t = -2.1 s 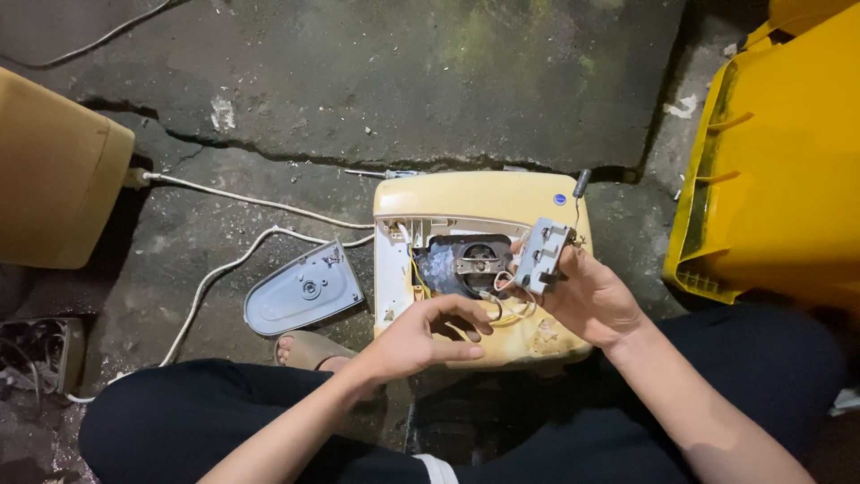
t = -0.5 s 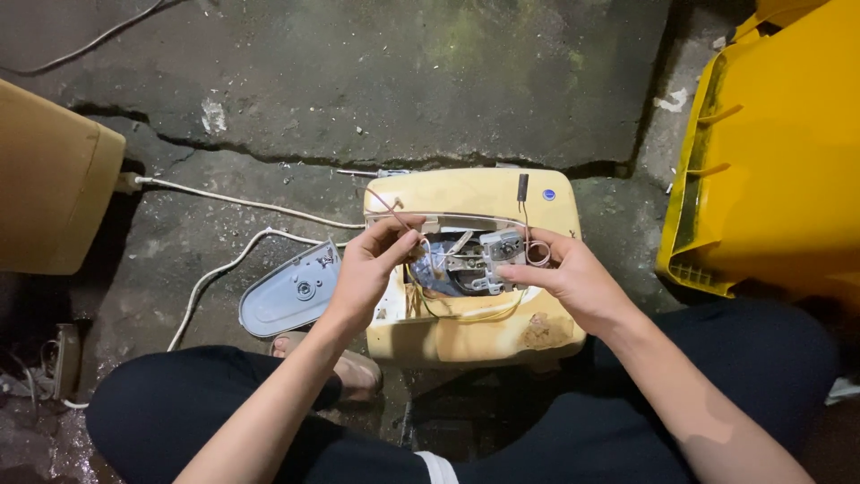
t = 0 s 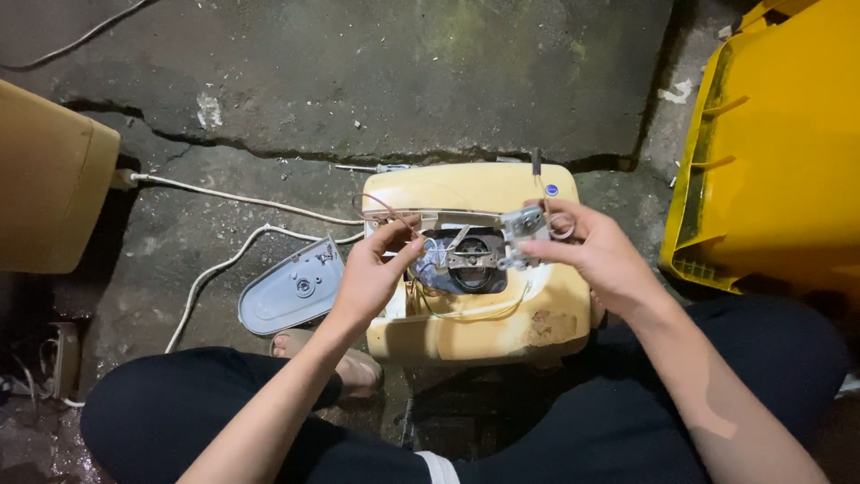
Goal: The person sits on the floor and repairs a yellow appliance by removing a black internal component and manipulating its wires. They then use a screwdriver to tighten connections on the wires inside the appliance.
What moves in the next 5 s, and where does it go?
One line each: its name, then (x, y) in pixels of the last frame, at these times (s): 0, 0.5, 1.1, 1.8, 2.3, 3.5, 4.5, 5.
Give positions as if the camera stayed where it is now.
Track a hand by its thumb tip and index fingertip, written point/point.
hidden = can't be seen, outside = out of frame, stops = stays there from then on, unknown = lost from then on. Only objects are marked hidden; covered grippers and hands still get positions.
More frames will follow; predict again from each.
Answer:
grey metal switch module with coiled sensor lead: (525, 233) (522, 236) (475, 284) (512, 255) (499, 258) (420, 295) (386, 283) (386, 283)
red wire pair with connector: (386, 210) (389, 191) stops
left hand: (424, 245)/(419, 219) (423, 243)/(418, 221) (456, 263)/(448, 225) (435, 257)/(436, 241) (463, 305)/(466, 299) (416, 303)/(409, 279) (319, 297)/(313, 294) (333, 255)/(323, 247)
right hand: (523, 253)/(529, 206) (522, 253)/(533, 206) (483, 312)/(484, 247) (511, 272)/(516, 219) (504, 234)/(516, 208) (419, 302)/(427, 279) (442, 333)/(433, 301) (452, 345)/(447, 318)

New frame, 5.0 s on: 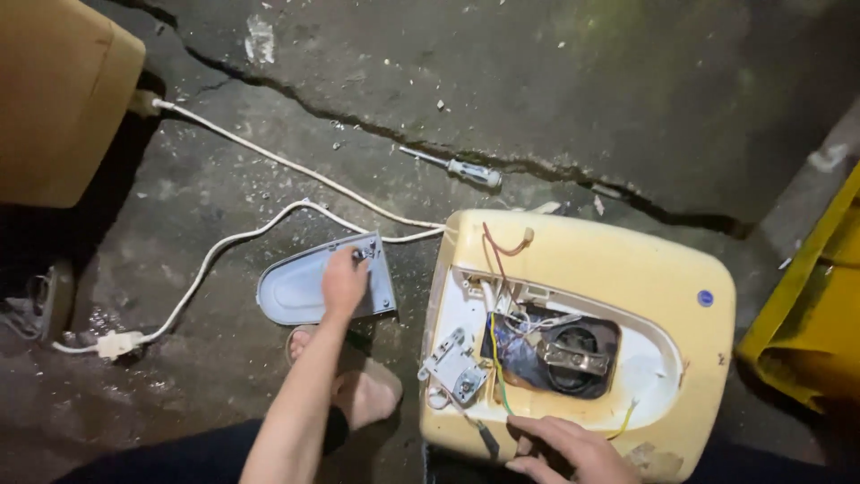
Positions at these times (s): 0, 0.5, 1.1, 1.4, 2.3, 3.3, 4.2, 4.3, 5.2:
grey metal switch module with coiled sensor lead: (454, 368) (454, 368) (454, 368) (454, 368) (454, 368) (572, 431) (668, 401) (663, 409) (663, 409)
yellow-green ground wire: (507, 406) (507, 406) (507, 406) (507, 406) (507, 406) (507, 406) (507, 406) (507, 406) (459, 346)
left hand: (365, 264)/(355, 251) (364, 267)/(357, 265) (328, 275)/(325, 268) (332, 264)/(327, 267) (380, 432)/(448, 369) outside/(589, 424) (530, 351)/(541, 324) (476, 335)/(467, 314) (452, 371)/(449, 363)
right hand: (518, 471)/(513, 426) (508, 465)/(507, 425) (503, 469)/(504, 432) (501, 471)/(502, 433) (558, 461)/(555, 422) outside/(614, 428) (611, 465)/(614, 402) (583, 474)/(582, 417) (496, 387)/(501, 359)

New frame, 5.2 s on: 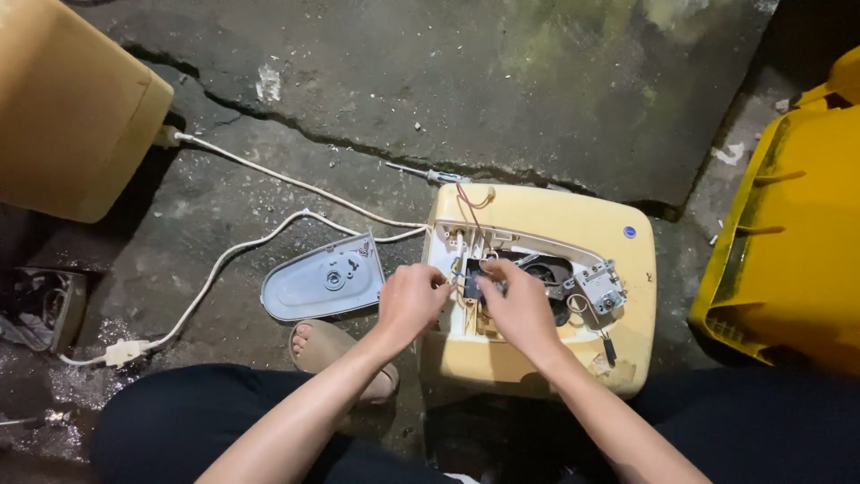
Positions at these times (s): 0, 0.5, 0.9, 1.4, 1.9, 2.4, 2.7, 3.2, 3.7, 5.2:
yellow-green ground wire: (450, 289) (444, 287) (420, 318) (420, 321) (423, 346) (419, 331) (423, 330) (420, 320) (422, 321) (430, 308)
left hand: (446, 287)/(444, 287) (439, 292)/(439, 288) (452, 257)/(451, 258) (453, 257)/(456, 269) (463, 253)/(456, 260) (459, 255)/(457, 272) (458, 254)/(459, 271) (452, 255)/(448, 264) (448, 257)/(448, 264) (358, 268)/(351, 265)
right hand: (480, 283)/(483, 270) (452, 275)/(450, 264) (465, 278)/(458, 261) (462, 286)/(464, 268) (466, 275)/(470, 262) (479, 280)/(466, 271) (484, 280)/(475, 275) (487, 269)/(477, 265) (483, 273)/(469, 257) (483, 281)/(472, 268)

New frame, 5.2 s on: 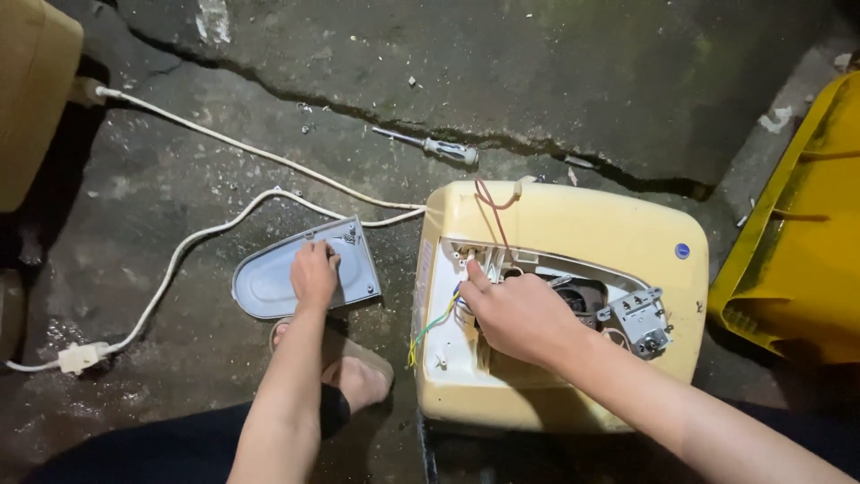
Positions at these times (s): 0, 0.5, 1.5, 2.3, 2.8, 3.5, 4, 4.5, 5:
left hand: (337, 259)/(328, 255) (317, 227)/(312, 227) (587, 385)/(585, 375) (572, 390)/(545, 407) (562, 385)/(552, 387) (547, 355)/(528, 387) (531, 331)/(508, 366) (518, 334)/(517, 370) (441, 295)/(454, 286)
right hand: (490, 309)/(476, 289) (491, 307)/(476, 285) (565, 388)/(552, 368) (565, 415)/(561, 392) (564, 392)/(557, 373) (581, 393)/(569, 329) (574, 351)/(543, 325) (534, 360)/(528, 319) (525, 353)/(526, 324)

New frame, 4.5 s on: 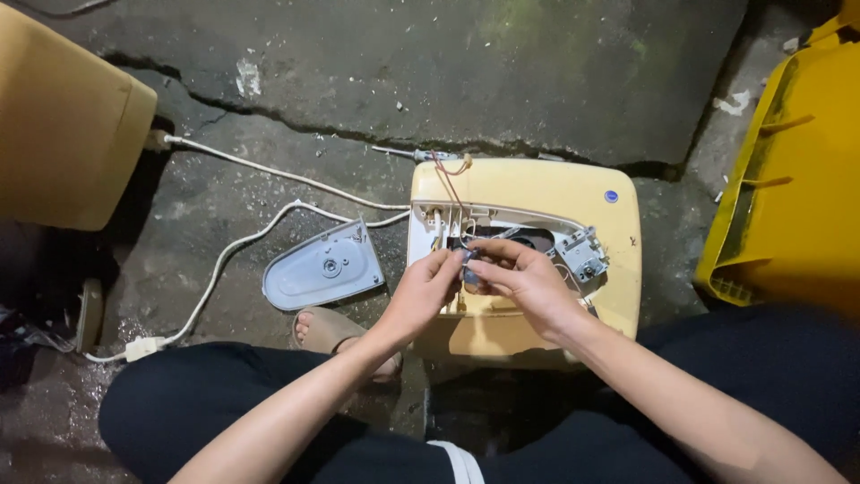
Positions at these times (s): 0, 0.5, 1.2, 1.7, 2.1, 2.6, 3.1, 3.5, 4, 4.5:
yellow-green ground wire: hidden (421, 288) (407, 313) (396, 331) (396, 332) (414, 277) (394, 305) (404, 285) (407, 277) (402, 277)
left hand: (460, 254)/(463, 283) (414, 249)/(427, 246) (441, 239)/(433, 255) (435, 237)/(432, 252) (434, 239)/(431, 254) (434, 229)/(430, 251) (432, 231)/(431, 232) stops
right hand: (468, 266)/(470, 246) (469, 271)/(475, 256) (477, 267)/(475, 249) (452, 231)/(451, 222) (438, 228)/(435, 225) (451, 225)/(446, 231) (449, 227)/(445, 234) (454, 225)/(450, 235) (453, 225)/(453, 236) (461, 239)/(450, 228)

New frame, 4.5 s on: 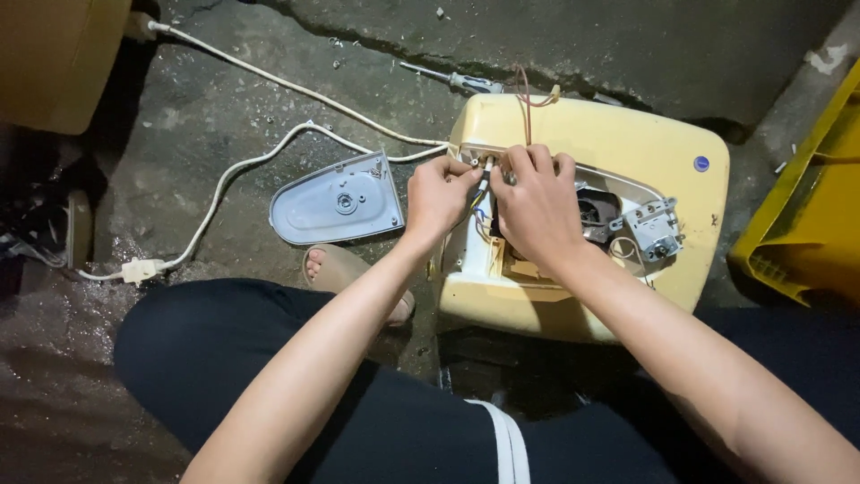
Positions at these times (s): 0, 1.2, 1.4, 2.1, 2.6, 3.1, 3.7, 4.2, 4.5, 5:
yellow-green ground wire: (449, 237) (445, 263) stops
left hand: (479, 177)/(471, 173) (448, 176)/(451, 169) (450, 175)/(453, 160) (472, 166)/(477, 169) (475, 168)/(480, 170) (489, 181)/(487, 168) (479, 181)/(481, 178) (481, 171)/(474, 177) (476, 171)/(473, 179) (474, 176)/(477, 175)
right hand: (506, 192)/(496, 178) (491, 180)/(492, 170) (491, 183)/(493, 173) (492, 191)/(495, 180) (492, 186)/(495, 183) (493, 189)/(494, 190) (495, 188)/(486, 179) stops

